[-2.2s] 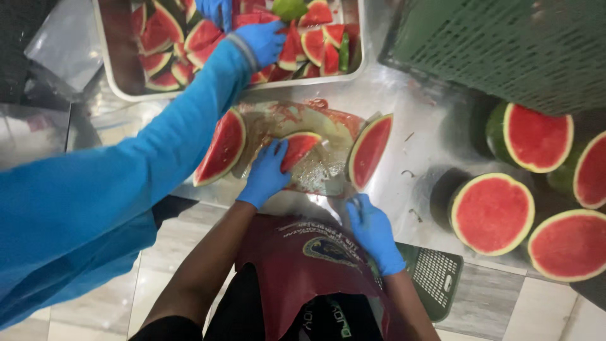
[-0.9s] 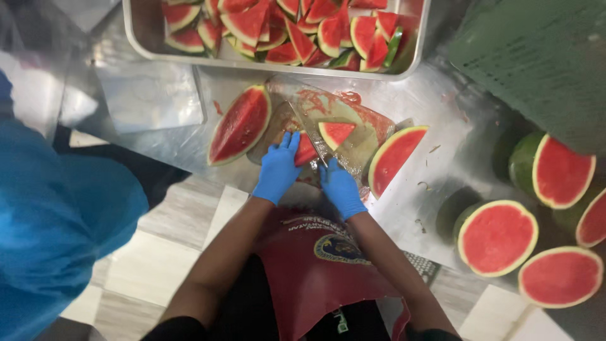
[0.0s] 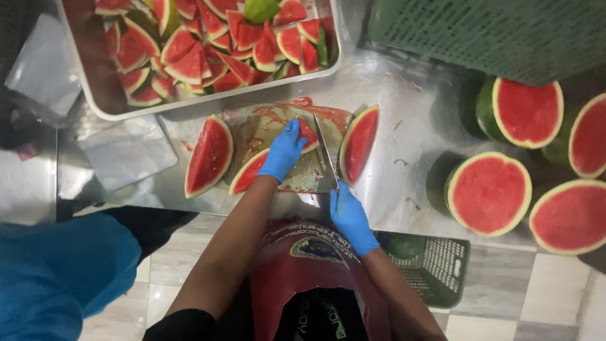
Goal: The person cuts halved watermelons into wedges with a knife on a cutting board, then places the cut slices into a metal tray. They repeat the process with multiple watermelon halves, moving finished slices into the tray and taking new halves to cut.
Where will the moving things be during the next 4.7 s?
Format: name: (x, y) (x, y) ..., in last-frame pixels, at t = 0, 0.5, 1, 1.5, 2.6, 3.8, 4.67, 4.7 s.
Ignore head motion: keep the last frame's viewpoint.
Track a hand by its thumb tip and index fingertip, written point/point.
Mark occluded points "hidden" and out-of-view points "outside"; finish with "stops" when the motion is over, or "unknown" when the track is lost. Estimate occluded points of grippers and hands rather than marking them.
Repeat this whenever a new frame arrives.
steel kitchen knife: (327, 156) (321, 158) (320, 159) (311, 140) (373, 193) (355, 183) (287, 165) (287, 164)
watermelon wedge: (250, 172) (250, 172) (250, 172) (250, 172) (250, 172) (258, 155) (266, 155) (265, 155)
triangular watermelon piece: (307, 135) (309, 136) (311, 136) (309, 127) (318, 124) hidden hidden hidden
left hand: (307, 137)/(297, 117) (308, 135)/(300, 117) (308, 138)/(300, 120) (308, 135)/(298, 112) (327, 137)/(325, 118) (277, 165)/(243, 154) (270, 174)/(257, 151) (270, 174)/(257, 150)
right hand: (333, 193)/(339, 183) (332, 192)/(337, 183) (329, 190)/(334, 186) (321, 175)/(326, 164) (373, 224)/(372, 223) (362, 215)/(366, 213) (313, 194)/(317, 183) (314, 193)/(317, 183)

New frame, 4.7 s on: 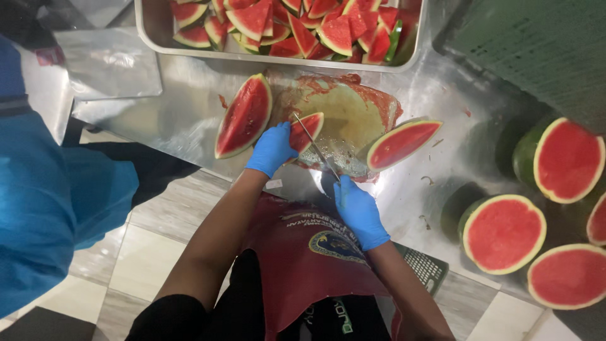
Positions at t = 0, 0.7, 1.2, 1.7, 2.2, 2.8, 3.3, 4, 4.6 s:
steel kitchen knife: (317, 150) (306, 139) (355, 168) (357, 163) (383, 166) (335, 166) (323, 154) stops
watermelon wedge: (300, 134) (291, 137) (287, 140) (287, 140) (287, 140) (288, 142) (313, 149) stops
triangular watermelon piece: hidden (321, 118) (325, 123) (340, 129) (323, 25) hidden hidden hidden hidden
left hand: (294, 153)/(287, 125) (294, 157)/(278, 118) (328, 126)/(330, 97) (349, 138)/(338, 103) (324, 12)/outside (288, 158)/(275, 127) (301, 164)/(300, 137) (301, 170)/(297, 141) (303, 171)/(298, 143)
right hand: (336, 186)/(342, 177) (322, 168)/(329, 166) (356, 205)/(364, 192) (360, 198)/(363, 184) (375, 205)/(378, 194) (348, 203)/(351, 184) (340, 194)/(344, 179) (340, 198)/(345, 192) (340, 195)/(346, 187)

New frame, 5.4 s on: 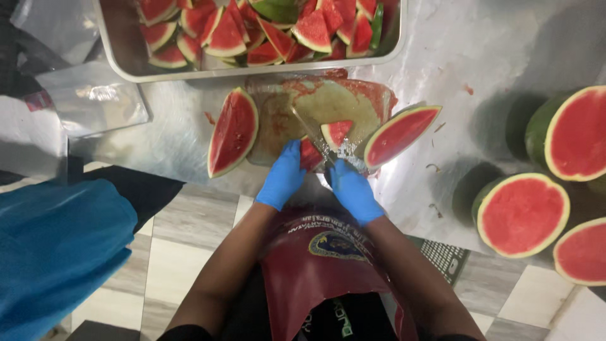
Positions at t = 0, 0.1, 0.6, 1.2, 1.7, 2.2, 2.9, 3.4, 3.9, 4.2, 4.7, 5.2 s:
steel kitchen knife: (313, 138) (317, 141) (312, 149) (307, 142) (314, 136) (308, 143) (306, 139) (312, 144) (307, 146) (305, 147) (300, 143) (303, 137)
watermelon wedge: (309, 153) (310, 154) (311, 155) (309, 153) (302, 150) (306, 151) (306, 153) (304, 151) (305, 151) (301, 154) (300, 149) (298, 147)
left hand: (303, 170)/(298, 142) (304, 167)/(298, 139) (305, 169)/(299, 141) (304, 171)/(297, 148) (302, 166)/(291, 144) (303, 163)/(294, 139) (307, 164)/(293, 140) (305, 163)/(293, 143) (306, 164)/(294, 144) (305, 162)/(293, 144) (303, 160)/(291, 140) (301, 158)/(287, 136)
right hand: (332, 170)/(339, 168) (335, 178)/(341, 175) (333, 186)/(341, 184) (329, 178)/(334, 175) (331, 171)/(336, 168) (330, 181)/(337, 176) (324, 170)/(330, 165) (333, 183)/(340, 174) (327, 183)/(335, 179) (327, 177)/(329, 173) (324, 173)/(326, 168) (316, 166)/(324, 160)

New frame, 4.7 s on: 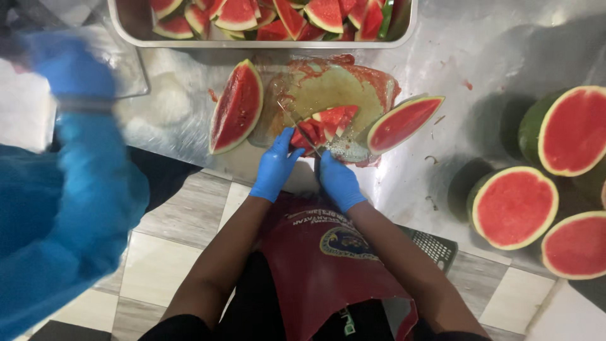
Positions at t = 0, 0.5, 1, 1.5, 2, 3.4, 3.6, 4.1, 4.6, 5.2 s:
steel kitchen knife: (301, 132) (303, 129) (302, 132) (298, 135) (296, 135) (306, 132) (299, 132) (305, 140) (372, 184) (416, 192)
watermelon wedge: (301, 137) (299, 136) (300, 136) (299, 137) (300, 140) (297, 136) (290, 136) (285, 152) (290, 142) (288, 140)
left hand: (303, 149)/(292, 128) (301, 147)/(288, 123) (300, 145)/(290, 128) (301, 147)/(291, 130) (305, 151)/(292, 131) (302, 146)/(292, 107) (297, 150)/(274, 110) (295, 163)/(274, 132) (281, 154)/(283, 130) (285, 151)/(284, 124)
right hand: (323, 163)/(326, 158) (317, 156)/(324, 150) (324, 170)/(333, 164) (322, 171)/(330, 164) (321, 169)/(327, 167) (322, 162)/(329, 158) (317, 161)/(324, 158) (327, 168)/(335, 166) (381, 202)/(388, 197) (391, 185)/(400, 176)

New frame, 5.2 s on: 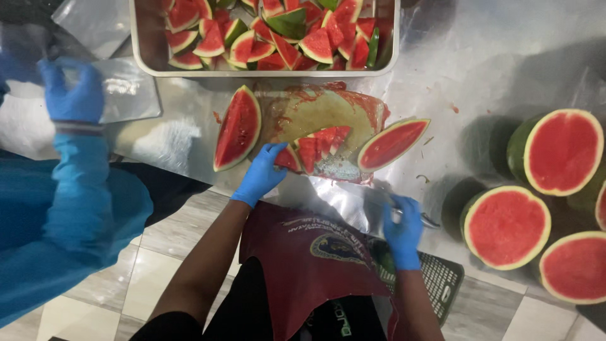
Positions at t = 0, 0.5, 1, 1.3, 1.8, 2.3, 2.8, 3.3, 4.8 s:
steel kitchen knife: (402, 207) (398, 202) (398, 202) (398, 202) (398, 202) (398, 202) (398, 202) hidden (374, 211)
watermelon wedge: (287, 158) (300, 154) (294, 158) (313, 90) (309, 38) stops
small watermelon slices: (333, 138) (333, 138) (333, 138) (333, 138) (330, 140) (344, 131) (325, 142) (360, 46) hidden
large watermelon wedge: (238, 128) (238, 128) (238, 128) (238, 128) (238, 128) (238, 128) (238, 128) (238, 128) (293, 135)
left hand: (284, 169)/(284, 144) (284, 166)/(280, 148) (274, 180)/(271, 167) (280, 180)/(279, 166) (328, 166)/(320, 128) (334, 144)/(334, 118) (323, 152)/(324, 140) (333, 3)/outside (281, 159)/(281, 123)
right hand: (385, 202)/(392, 194) (293, 169)/(321, 130) (288, 171)/(305, 156) (311, 98)/(320, 86) (346, 111)/(352, 112) (336, 133)/(351, 126) (326, 136)/(334, 134) (356, 36)/(372, 29) (390, 242)/(395, 234)

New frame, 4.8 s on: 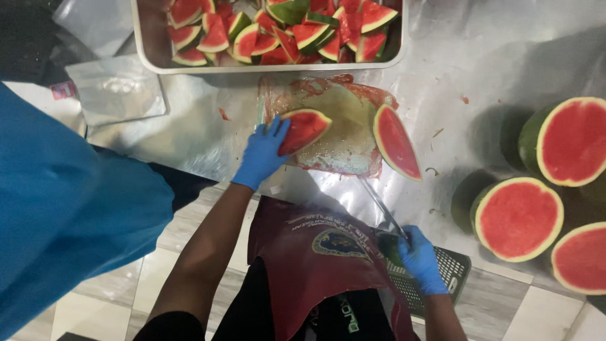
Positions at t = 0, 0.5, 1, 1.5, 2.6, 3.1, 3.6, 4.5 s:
steel kitchen knife: (383, 207) (348, 158) (336, 147) (337, 140) (359, 143) (354, 137) (345, 120) (378, 195)
large watermelon wedge: (299, 132) (326, 146) (329, 146) (283, 133) (274, 140) stops
left hand: (287, 156)/(286, 119) (316, 171)/(314, 137) (317, 170)/(316, 138) (287, 157)/(272, 118) (344, 130)/(339, 111) (344, 138)/(339, 116) (343, 139)/(337, 113) (357, 139)/(345, 95)
right hand: (399, 237)/(404, 229) (366, 200)/(371, 188) (349, 187)/(355, 180) (348, 180)/(352, 170) (362, 183)/(368, 174) (356, 174)/(361, 170) (341, 161)/(351, 150) (382, 224)/(386, 225)

